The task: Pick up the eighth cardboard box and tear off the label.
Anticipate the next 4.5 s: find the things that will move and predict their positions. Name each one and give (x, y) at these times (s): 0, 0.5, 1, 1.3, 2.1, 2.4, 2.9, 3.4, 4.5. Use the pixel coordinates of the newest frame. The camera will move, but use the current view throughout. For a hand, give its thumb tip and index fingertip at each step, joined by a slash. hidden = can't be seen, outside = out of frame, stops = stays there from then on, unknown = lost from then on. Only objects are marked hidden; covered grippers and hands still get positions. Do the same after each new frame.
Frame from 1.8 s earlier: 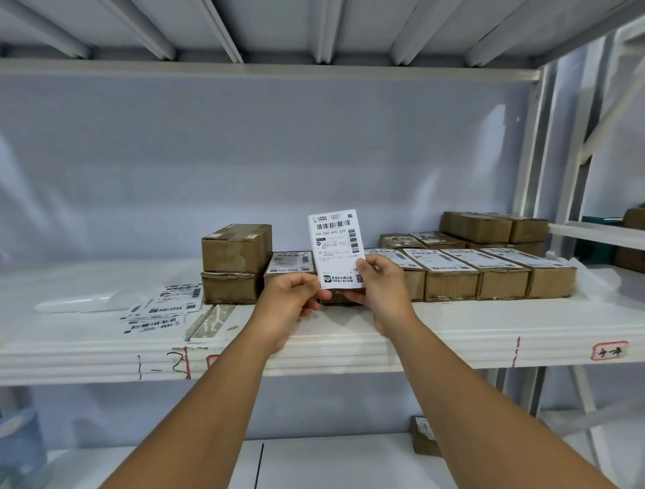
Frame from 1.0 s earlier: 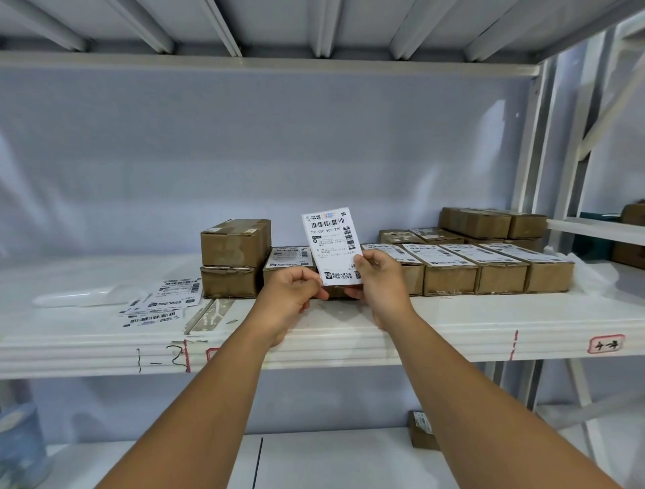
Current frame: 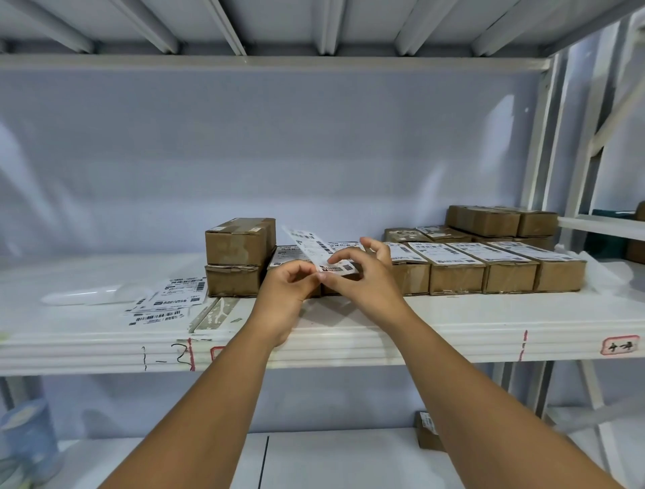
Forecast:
white printed shipping label: (317, 251) (315, 248) (337, 256) (352, 256) (407, 226) (397, 225) (386, 223) (285, 238) (282, 233)
white label backing sheet: hidden hidden (304, 250) (305, 260) (320, 281) (328, 281) (337, 285) (321, 285) (344, 276)
left hand: (324, 275)/(325, 276) (324, 276)/(325, 281) (292, 269)/(295, 272) (282, 268)/(287, 266) (270, 270)/(282, 268) (311, 262)/(310, 265) (323, 276)/(329, 271) (307, 258)/(314, 247) (307, 265)/(308, 256)
right hand: (316, 274)/(326, 264) (333, 265)/(335, 273) (362, 252)/(358, 259) (386, 249)/(377, 255) (436, 248)/(419, 243) (428, 249)/(407, 248) (390, 235)/(374, 246) (307, 272)/(314, 247) (364, 273)/(375, 258)

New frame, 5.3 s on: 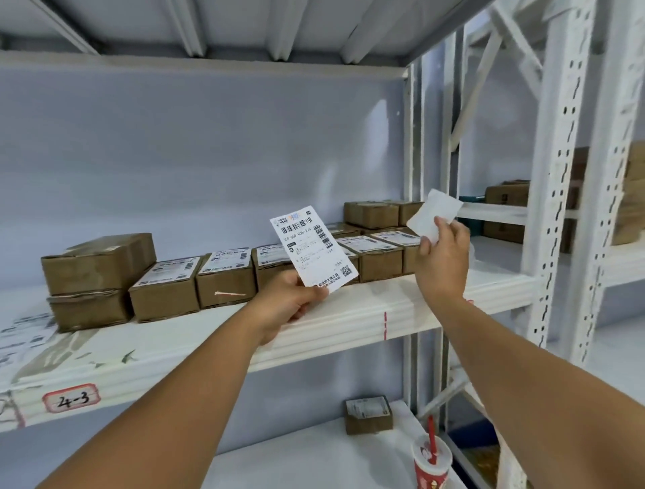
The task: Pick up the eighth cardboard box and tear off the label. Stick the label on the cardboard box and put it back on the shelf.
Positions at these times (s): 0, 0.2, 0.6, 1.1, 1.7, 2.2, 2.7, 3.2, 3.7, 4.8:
white printed shipping label: (313, 251) (308, 252) (300, 251) (284, 250) (193, 242) (105, 219) (90, 211) (85, 214) (97, 218) (94, 225)
white label backing sheet: (434, 215) (441, 215) (430, 231) (430, 230) (430, 230) (430, 230) (430, 230) hidden hidden hidden
left hand: (325, 292)/(328, 280) (321, 295)/(325, 281) (315, 293)/(319, 280) (298, 276)/(302, 272) (199, 275)/(200, 277) (36, 221)/(35, 228) (55, 230)/(60, 221) (49, 229)/(56, 224) (60, 234)/(69, 227) (52, 236)/(69, 246)
right hand: (427, 236)/(439, 217) (440, 246)/(452, 217) (449, 251)/(458, 232) (334, 245)/(332, 246) (225, 246)/(230, 231) (154, 230)/(132, 223) (128, 214)/(109, 214) (119, 218)/(100, 214) (133, 225)/(114, 221) (123, 232)/(108, 230)

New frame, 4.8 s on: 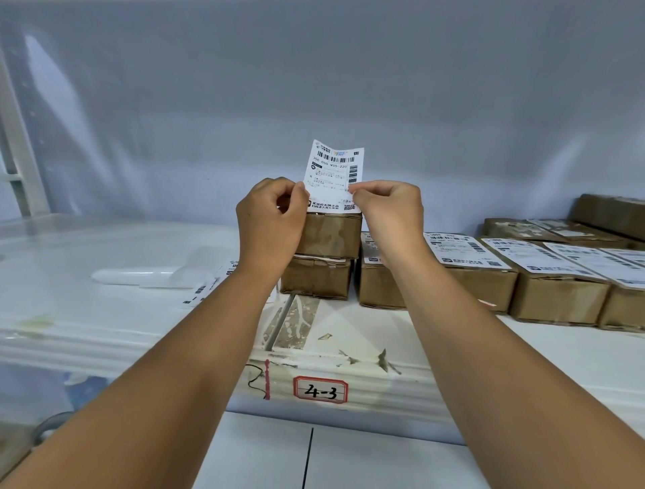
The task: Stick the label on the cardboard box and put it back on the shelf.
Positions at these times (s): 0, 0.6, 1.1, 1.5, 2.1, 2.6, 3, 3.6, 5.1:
white printed shipping label: (334, 178) (333, 183) (333, 184) (332, 185) (334, 189) (334, 190) (331, 201) (323, 200) (325, 201)
left hand: (296, 185)/(306, 199) (302, 196)/(308, 200) (302, 190)/(310, 194) (300, 195)/(311, 197) (311, 203)/(316, 210) (312, 202)/(315, 212) (314, 199)/(312, 212) (308, 196)/(317, 205) (280, 176)/(318, 199)
right hand: (356, 192)/(345, 187) (353, 195)/(344, 192) (352, 194)/(341, 191) (353, 195)/(342, 192) (347, 198)/(340, 194) (347, 197)/(338, 197) (352, 197)/(337, 205) (338, 195)/(324, 202) (350, 195)/(344, 198)

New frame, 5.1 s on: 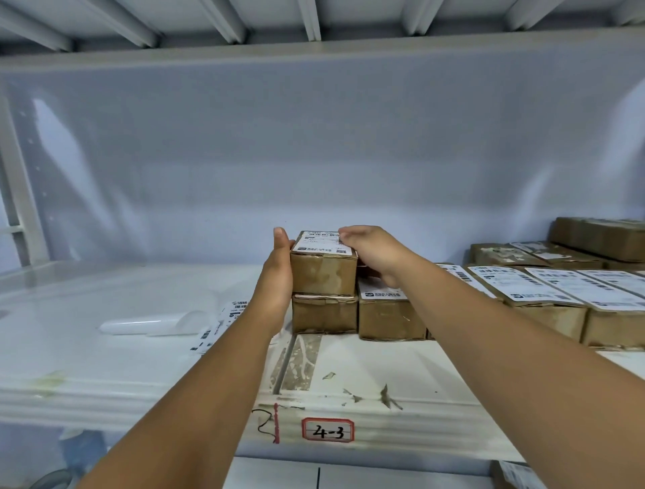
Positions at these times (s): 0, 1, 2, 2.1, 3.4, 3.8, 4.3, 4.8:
cardboard box with torn label residue: (504, 256) (504, 256) (521, 257) (519, 256) (466, 248) (477, 305) (494, 374) (462, 374)
left hand: (279, 224)/(314, 242) (436, 269)/(436, 241) (517, 254)/(521, 257) (515, 251)/(519, 258) (485, 236)/(458, 202) (516, 296)/(464, 255) (507, 385)/(469, 328) (466, 393)/(446, 339)
right hand: (344, 235)/(338, 237) (462, 255)/(447, 257) (569, 254)/(581, 263) (563, 254)/(572, 264) (513, 222)/(501, 230) (521, 278)/(492, 274) (536, 351)/(520, 351) (477, 356)/(463, 330)

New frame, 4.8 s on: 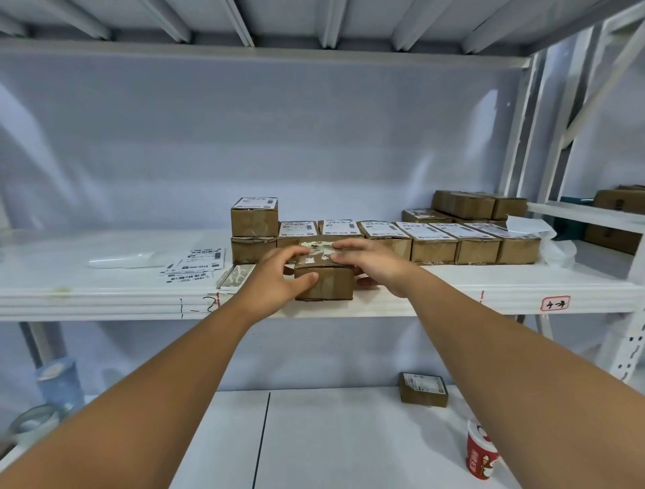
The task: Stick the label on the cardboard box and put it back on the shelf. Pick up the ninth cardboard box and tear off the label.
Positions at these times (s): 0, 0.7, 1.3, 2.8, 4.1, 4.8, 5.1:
white printed shipping label: (202, 260) (202, 260) (213, 259) (232, 208) (369, 210) (366, 212) (347, 202)
left hand: (319, 273)/(314, 249) (216, 265)/(211, 271) (210, 268)/(202, 268) (214, 219)/(218, 216) (330, 178)/(342, 182) (330, 186)/(338, 186) (333, 191)/(339, 189)
right hand: (326, 255)/(327, 247) (227, 237)/(223, 241) (241, 266)/(231, 263) (236, 201)/(228, 213) (371, 201)/(364, 199) (364, 201)/(357, 195) (351, 177)/(360, 170)

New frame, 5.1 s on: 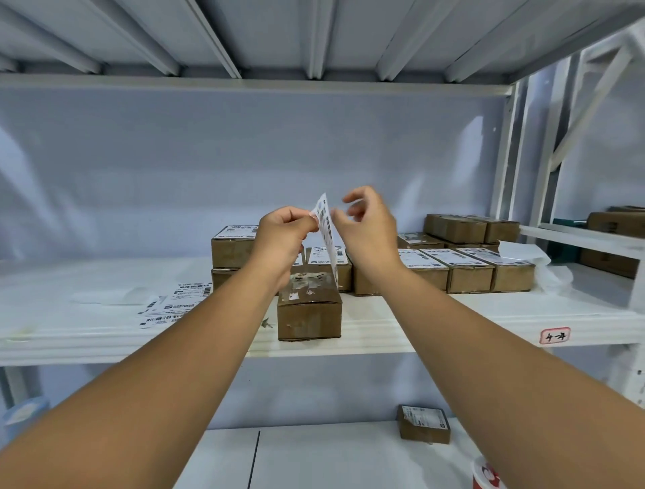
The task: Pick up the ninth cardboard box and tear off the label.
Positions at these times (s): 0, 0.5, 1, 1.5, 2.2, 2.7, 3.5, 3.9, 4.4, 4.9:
white printed shipping label: (328, 234) (309, 230) (327, 219) (364, 224) (288, 214) (202, 237) (215, 253) (236, 255) (265, 222) (314, 255)
white label backing sheet: hidden hidden (287, 222) (268, 240) (140, 240) (86, 260) (68, 297) stops
left hand: (314, 222)/(319, 221) (313, 214)/(319, 219) (275, 232)/(278, 226) (239, 254)/(240, 244) (167, 253)/(152, 254) (136, 269)/(137, 262) (152, 259)/(154, 259) (235, 228)/(232, 210) (240, 223)/(246, 215) (279, 255)/(279, 246)
right hand: (332, 207)/(341, 200) (322, 209)/(316, 214) (355, 213)/(348, 218) (406, 229)/(400, 229) (328, 212)/(322, 206) (227, 201)/(227, 219) (245, 227)/(225, 216) (247, 228)/(230, 213) (296, 205)/(306, 207) (334, 250)/(339, 244)

